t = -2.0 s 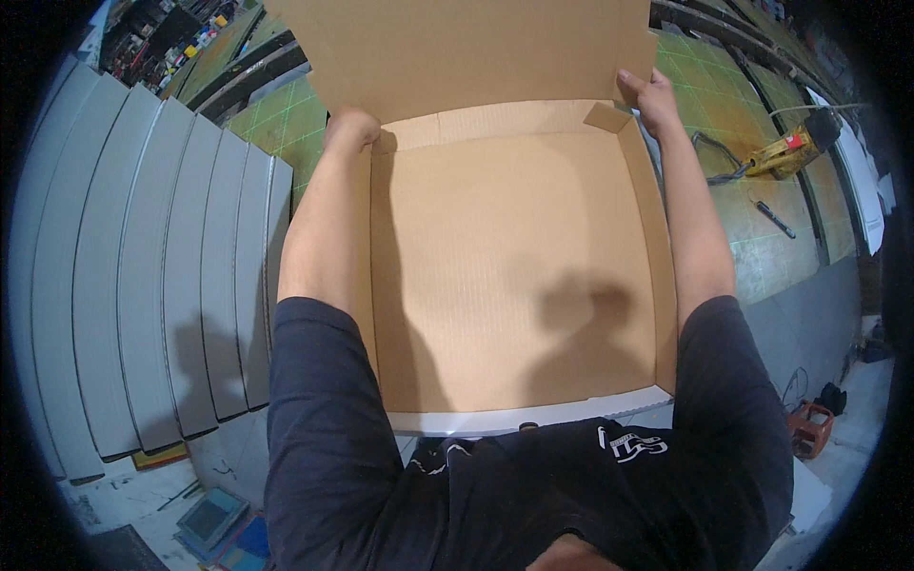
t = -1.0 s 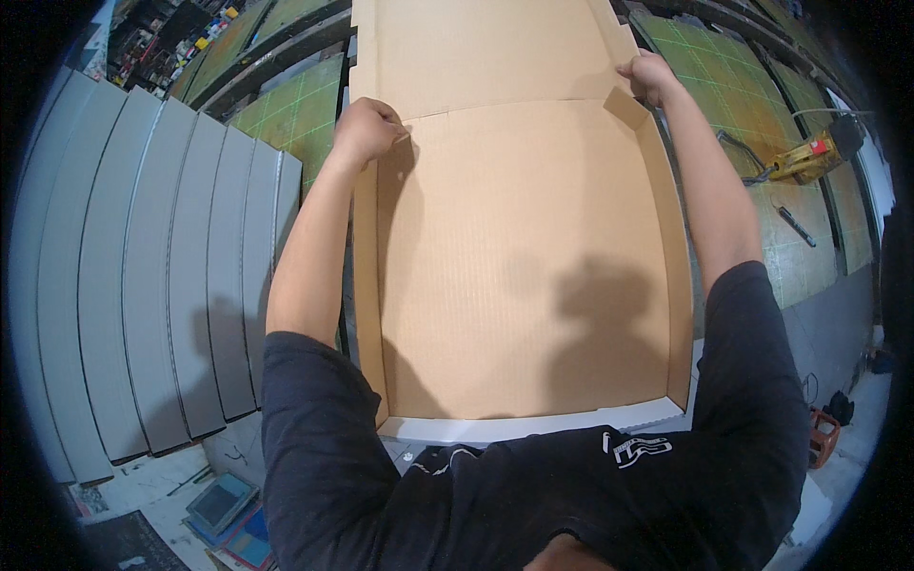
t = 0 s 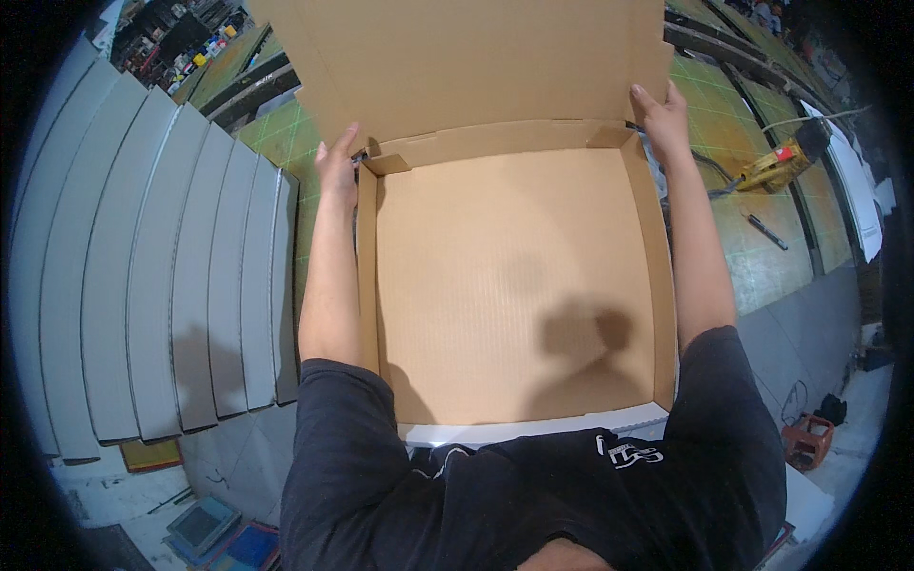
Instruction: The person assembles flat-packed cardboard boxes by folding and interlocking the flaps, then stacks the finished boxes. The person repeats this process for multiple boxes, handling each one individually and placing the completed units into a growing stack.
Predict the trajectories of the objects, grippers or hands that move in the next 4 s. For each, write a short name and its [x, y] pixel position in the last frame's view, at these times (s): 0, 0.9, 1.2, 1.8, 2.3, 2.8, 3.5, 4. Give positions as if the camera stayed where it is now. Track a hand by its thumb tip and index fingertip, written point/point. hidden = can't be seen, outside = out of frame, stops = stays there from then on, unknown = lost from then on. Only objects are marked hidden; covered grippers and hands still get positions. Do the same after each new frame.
white cardboard pizza box with brown interior: [511, 236] [502, 211] [509, 231] [514, 281] [535, 361] [527, 329] [514, 330] [524, 319]
left hand: [349, 124]/[347, 122] [296, 106]/[351, 135] [322, 127]/[354, 144] [365, 198]/[353, 203] [299, 381]/[331, 356] [357, 382]/[343, 353] [424, 401]/[428, 364] [463, 398]/[439, 352]
right hand: [634, 84]/[640, 71] [674, 88]/[628, 94] [680, 133]/[652, 127] [646, 187]/[653, 169] [711, 356]/[705, 292] [656, 349]/[672, 301] [638, 385]/[599, 357] [642, 369]/[643, 338]

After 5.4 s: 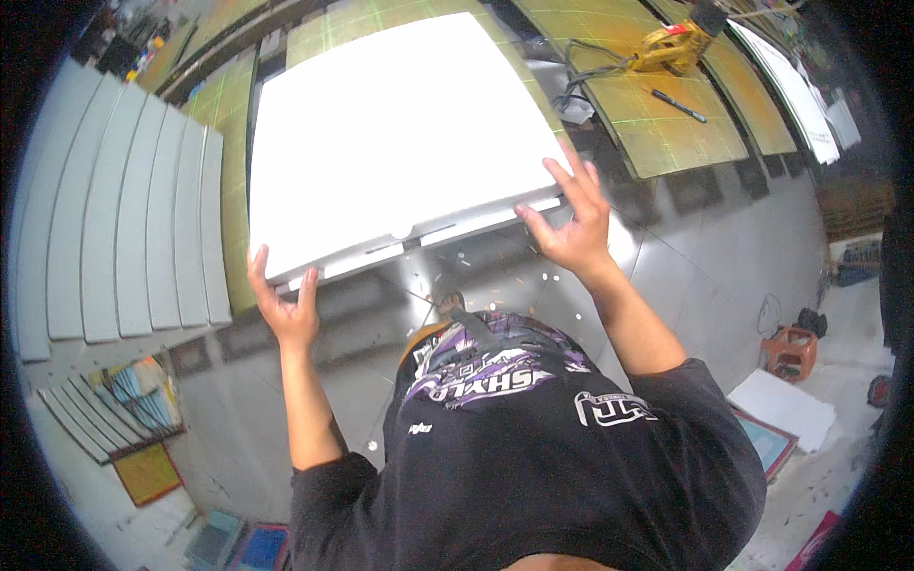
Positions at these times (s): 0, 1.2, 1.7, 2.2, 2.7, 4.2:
white cardboard pizza box with brown interior: [407, 146] [406, 114] hidden hidden hidden hidden
left hand: [308, 270]/[263, 246] [342, 233]/[293, 206] unknown

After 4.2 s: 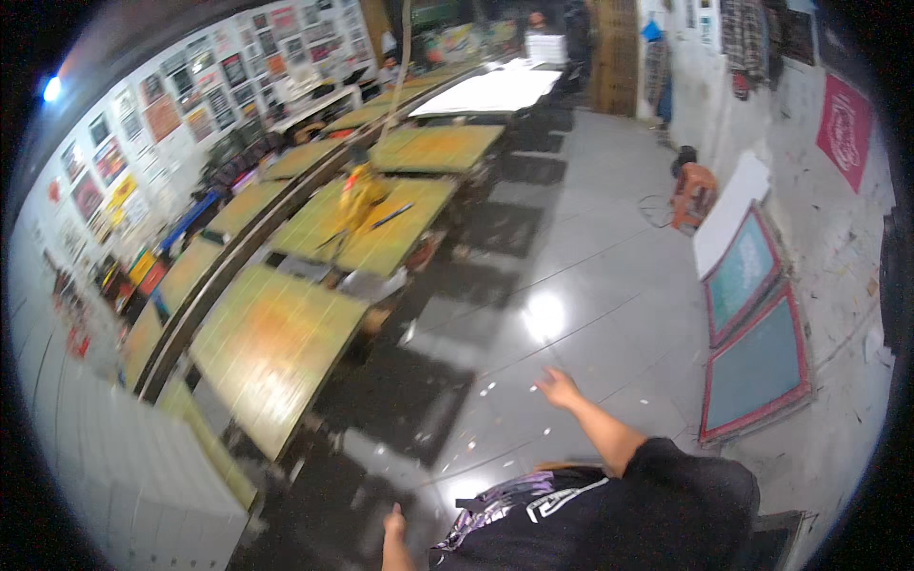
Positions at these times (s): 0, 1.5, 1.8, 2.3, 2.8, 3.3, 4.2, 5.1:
flat white and brown cardboard box blank: [730, 211] [730, 211] [730, 211] [745, 210] [732, 201] [714, 204] [629, 145] [399, 291]
left hand: [396, 502]/[396, 513] [631, 241]/[623, 246] [629, 230]/[624, 235] [678, 193]/[673, 198] [639, 216]/[632, 220] [679, 212]/[670, 216] [661, 167]/[659, 169] [454, 276]/[422, 290]
right hand: [533, 383]/[543, 366] [715, 293]/[722, 300] [750, 201]/[759, 198] [760, 194]/[767, 189] [748, 177]/[754, 173] [727, 172]/[728, 174] [706, 125]/[700, 130] [574, 256]/[567, 257]

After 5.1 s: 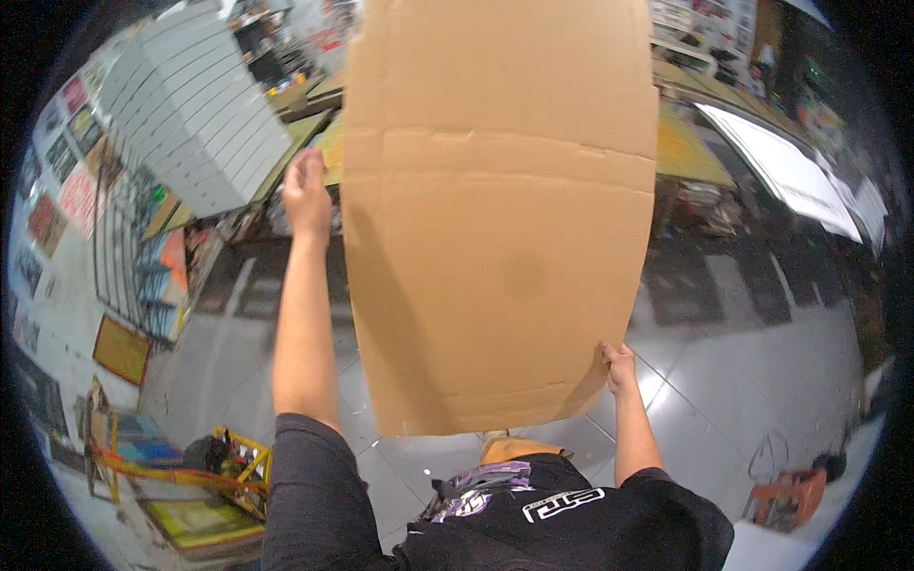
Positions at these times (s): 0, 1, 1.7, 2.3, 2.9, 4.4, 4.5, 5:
flat white and brown cardboard box blank: [497, 200] [398, 201] [387, 207] [378, 212] hidden [383, 206] stops
left hand: [319, 160]/[320, 156] [334, 273]/[355, 282] unknown
right hand: [602, 341]/[602, 335] [401, 192]/[417, 169] [382, 205]/[394, 187] [380, 219]/[377, 203] [415, 202]/[420, 184] [323, 223]/[321, 209] stops

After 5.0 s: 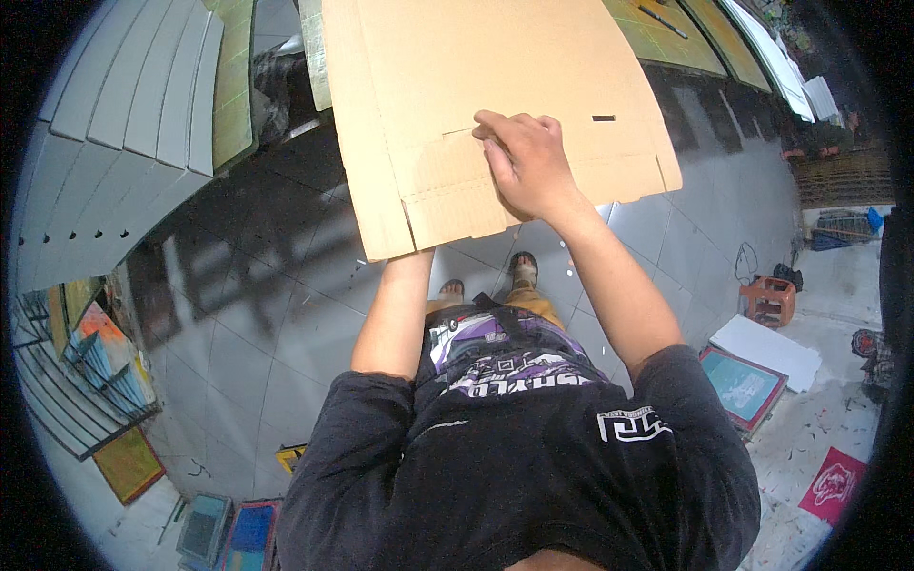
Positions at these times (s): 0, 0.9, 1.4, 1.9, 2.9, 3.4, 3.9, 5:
flat white and brown cardboard box blank: [478, 83] hidden hidden [501, 99] [502, 97] [509, 78] [485, 57] [498, 88]
right hand: [492, 150]/[475, 121] [562, 147]/[569, 112] [635, 177]/[648, 153] [657, 217]/[688, 191] [612, 206]/[593, 159] [648, 152]/[620, 145] [631, 95]/[610, 92] [676, 105]/[656, 85]

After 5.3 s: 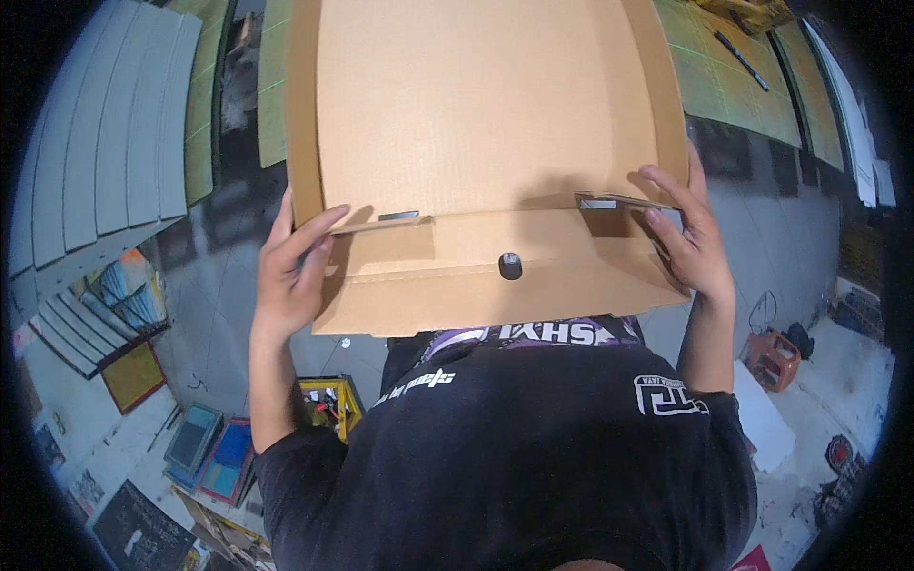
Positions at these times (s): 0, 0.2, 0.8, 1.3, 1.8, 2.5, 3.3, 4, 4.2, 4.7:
flat white and brown cardboard box blank: [483, 121] [486, 124] [476, 97] [473, 91] [474, 102] [474, 101] [476, 108] [485, 107] [491, 94] [481, 146]
left hand: [318, 245]/[344, 212] [298, 262]/[326, 220] [310, 218]/[276, 193] [388, 217]/[322, 160] [378, 214]/[337, 160] [352, 227]/[294, 184] [356, 209]/[355, 141] [353, 230]/[389, 178] [378, 212]/[407, 187] [403, 239]/[397, 246]
right hand: [652, 219]/[647, 177] [702, 238]/[658, 191] [666, 193]/[704, 171] [617, 197]/[666, 146] [582, 197]/[573, 146] [579, 203]/[563, 158] [600, 200]/[595, 131] [642, 223]/[615, 173] [648, 216]/[626, 166] [645, 260]/[617, 195]

